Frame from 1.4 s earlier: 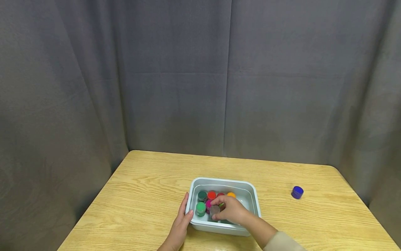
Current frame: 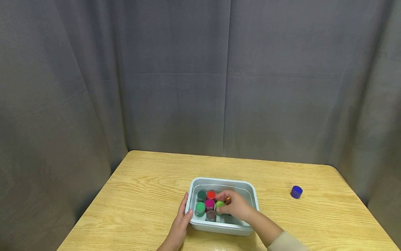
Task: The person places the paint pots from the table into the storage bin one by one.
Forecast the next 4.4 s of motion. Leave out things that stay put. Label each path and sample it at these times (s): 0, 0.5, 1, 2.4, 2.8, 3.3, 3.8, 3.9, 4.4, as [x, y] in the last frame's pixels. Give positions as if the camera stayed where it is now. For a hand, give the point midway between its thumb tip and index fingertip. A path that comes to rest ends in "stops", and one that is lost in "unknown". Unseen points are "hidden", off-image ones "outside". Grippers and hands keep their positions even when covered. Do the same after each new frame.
right hand: [216, 200] [235, 186] [258, 177] [291, 185] [290, 187] [290, 186] [288, 186] [288, 186] [285, 185]

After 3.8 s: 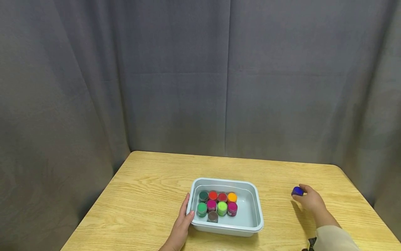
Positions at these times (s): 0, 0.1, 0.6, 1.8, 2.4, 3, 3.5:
blue paint pot: [298, 192] [296, 193] [292, 192] [253, 186] [232, 200] [225, 213] [224, 216]
right hand: [292, 186] [291, 187] [288, 185] [250, 182] [230, 196] [224, 209] [223, 211]

